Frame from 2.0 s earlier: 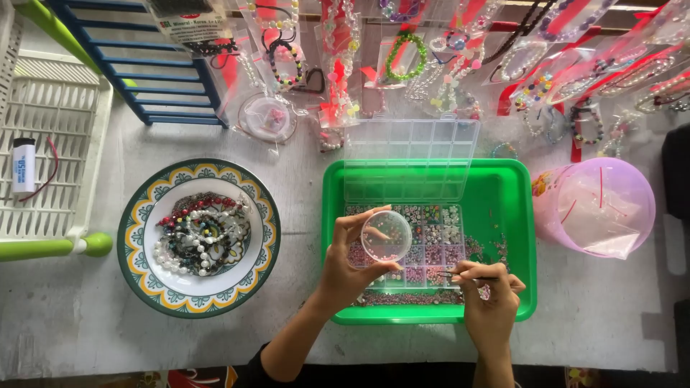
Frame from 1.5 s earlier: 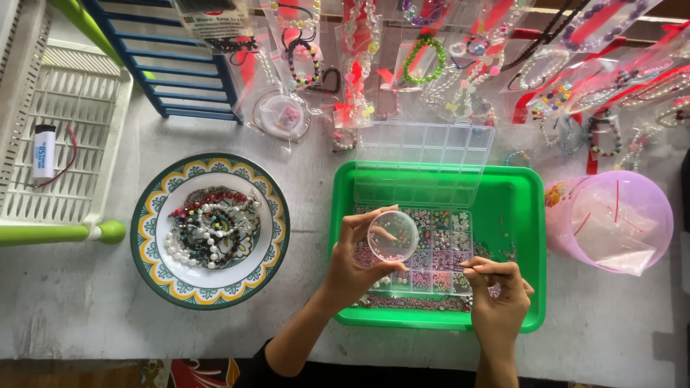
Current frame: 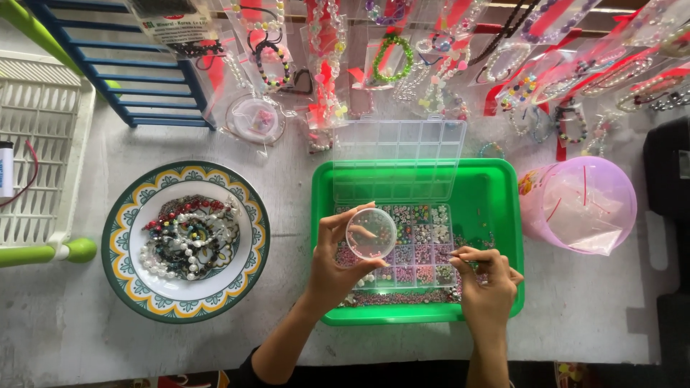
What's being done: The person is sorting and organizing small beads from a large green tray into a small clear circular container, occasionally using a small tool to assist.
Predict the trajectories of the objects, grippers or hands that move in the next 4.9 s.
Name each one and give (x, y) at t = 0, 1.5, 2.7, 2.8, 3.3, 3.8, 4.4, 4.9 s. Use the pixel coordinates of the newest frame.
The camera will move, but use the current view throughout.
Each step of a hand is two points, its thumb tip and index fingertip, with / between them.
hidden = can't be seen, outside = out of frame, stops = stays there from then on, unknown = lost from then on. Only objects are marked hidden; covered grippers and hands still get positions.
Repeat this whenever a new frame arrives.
small clear round container: (371, 234) (388, 254) (355, 237) (346, 228) (335, 222) (348, 234) stops
metal tweezers: (466, 258) (407, 247) (376, 229) (391, 232) (402, 230) (361, 217) (363, 223) (362, 224)
left hand: (386, 264)/(357, 217) (398, 287)/(377, 236) (367, 270)/(343, 217) (359, 261)/(330, 211) (350, 252)/(320, 207) (362, 265)/(335, 217) stops
right hand: (452, 259)/(460, 261) (391, 244)/(402, 248) (364, 223)/(371, 228) (382, 228)/(393, 232) (387, 225)/(397, 229) (343, 218)/(356, 214) (346, 223)/(358, 222) (345, 225)/(355, 225)

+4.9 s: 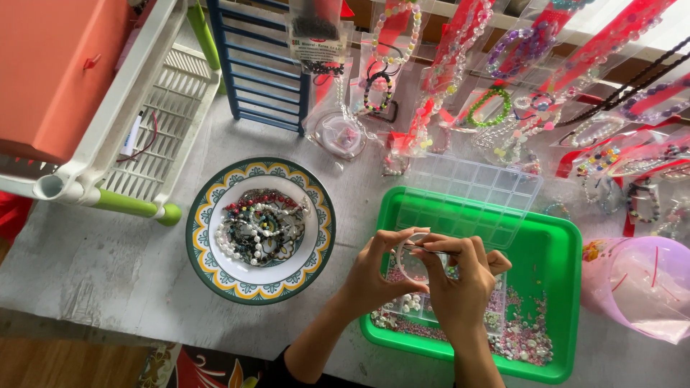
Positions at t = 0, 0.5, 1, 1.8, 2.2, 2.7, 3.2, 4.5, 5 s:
small clear round container: (417, 258) (420, 260) (400, 239) (414, 256) (405, 243) (397, 237) (414, 258) (397, 236) (406, 252)
metal tweezers: (434, 250) (434, 252) (445, 285) (428, 252) (454, 274) (462, 272) (437, 262) (453, 284) (499, 279)
left hand: (426, 290)/(412, 237) (427, 293)/(415, 239) (406, 268)/(387, 225) (420, 291)/(409, 233) (412, 274)/(395, 226) (407, 268)/(385, 221) (419, 290)/(409, 234) (406, 267)/(385, 221) (411, 289)/(393, 238)
right hand: (418, 247)/(427, 249) (417, 250)/(425, 253) (430, 283)/(442, 284) (417, 248)/(422, 252) (441, 265)/(450, 272) (451, 266)/(462, 270) (420, 256)/(425, 258) (442, 279)/(448, 285) (485, 273)/(497, 275)

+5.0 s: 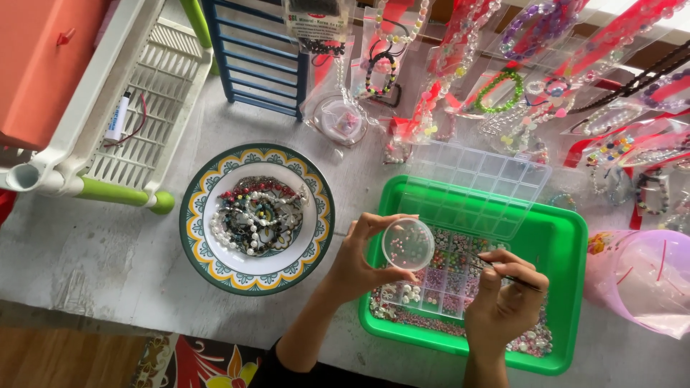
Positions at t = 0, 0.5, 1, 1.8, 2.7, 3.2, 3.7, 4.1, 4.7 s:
small clear round container: (408, 245) (417, 255) (419, 258) (401, 240) (400, 236) (417, 260) (407, 244) (407, 243) (419, 261)
metal tweezers: (503, 274) (455, 262) (441, 277) (459, 275) (435, 267) (442, 257) (461, 267) (466, 269) (481, 266)
left hand: (412, 283)/(395, 230) (419, 293)/(408, 235) (419, 296)/(411, 236) (407, 274)/(391, 220) (404, 269)/(389, 216) (418, 298)/(413, 235) (411, 281)/(398, 224) (412, 277)/(399, 222) (418, 299)/(412, 237)
right hand: (490, 268)/(502, 270) (445, 256)/(463, 261) (428, 272)/(444, 276) (445, 271)/(461, 277) (426, 265)/(433, 268) (432, 250)/(443, 255) (444, 260)/(462, 266) (448, 263)/(463, 266) (463, 251)/(478, 263)

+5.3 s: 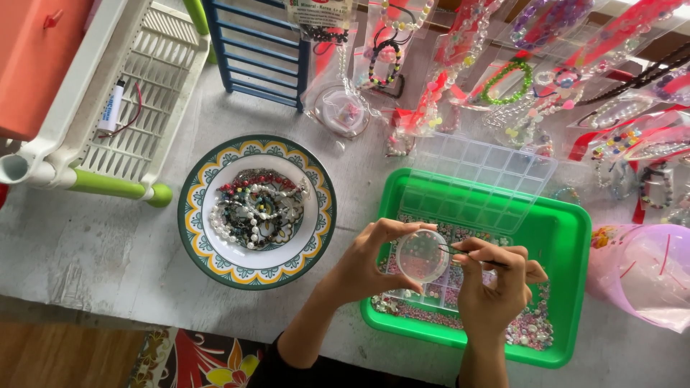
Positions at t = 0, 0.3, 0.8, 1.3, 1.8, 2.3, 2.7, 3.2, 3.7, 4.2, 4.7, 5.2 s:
small clear round container: (423, 255) (408, 232) (422, 249) (427, 253) (427, 254) (427, 255) (426, 253) (424, 251) (414, 239) (438, 267) stops
metal tweezers: (472, 257) (463, 264) (505, 266) (474, 262) (473, 261) (472, 258) (474, 260) (473, 265) (481, 269) (508, 289) (470, 293) (472, 292)
left hand: (421, 293)/(416, 232) (414, 268)/(396, 214) (425, 286)/(411, 231) (427, 290)/(418, 232) (428, 291)/(418, 233) (427, 291)/(419, 232) (427, 290)/(419, 232) (427, 288)/(418, 230) (420, 275)/(404, 218) (438, 307)/(430, 243) stops
right hand: (460, 247)/(476, 256) (452, 259)/(463, 260) (486, 257)/(506, 264) (466, 254)/(475, 262) (460, 253)/(468, 260) (463, 250)/(467, 258) (466, 254)/(473, 262) (462, 257)/(471, 266) (465, 264)/(478, 267) (501, 284)/(520, 290) (462, 287)/(470, 293) (462, 285)/(468, 293)

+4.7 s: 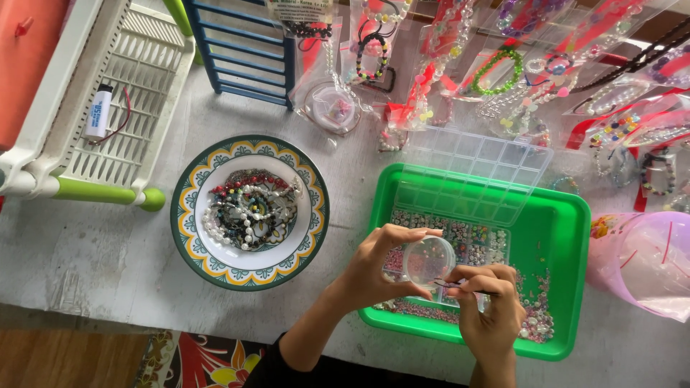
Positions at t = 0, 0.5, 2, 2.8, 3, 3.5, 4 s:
small clear round container: (429, 262) (430, 262) (460, 284) stops
metal tweezers: (465, 288) (466, 287) (534, 311) (502, 301) (528, 327) (503, 310) (512, 317)
left hand: (430, 302)/(420, 240) (431, 300)/(421, 240) (454, 321)/(458, 259) stops
right hand: (457, 282)/(464, 289) (456, 280)/(462, 288) (524, 307)/(544, 314) (496, 302)/(508, 304) (521, 316)/(539, 332) (501, 306)/(501, 314) (506, 313)/(516, 320)

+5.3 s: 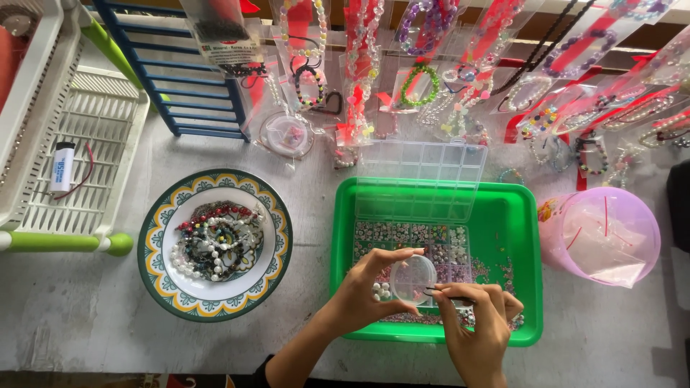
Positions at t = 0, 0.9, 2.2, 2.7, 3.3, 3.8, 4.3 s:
metal tweezers: (445, 294) (489, 287) (411, 274) (413, 276) (429, 291) (436, 295) (437, 292)
left hand: (417, 314)/(411, 256) (409, 306)/(395, 248) (411, 309)/(399, 251) stops
right hand: (437, 292)/(445, 291) (483, 290)/(495, 290) (406, 275)/(408, 275) (406, 276)/(411, 276) (429, 291)/(431, 295) stops

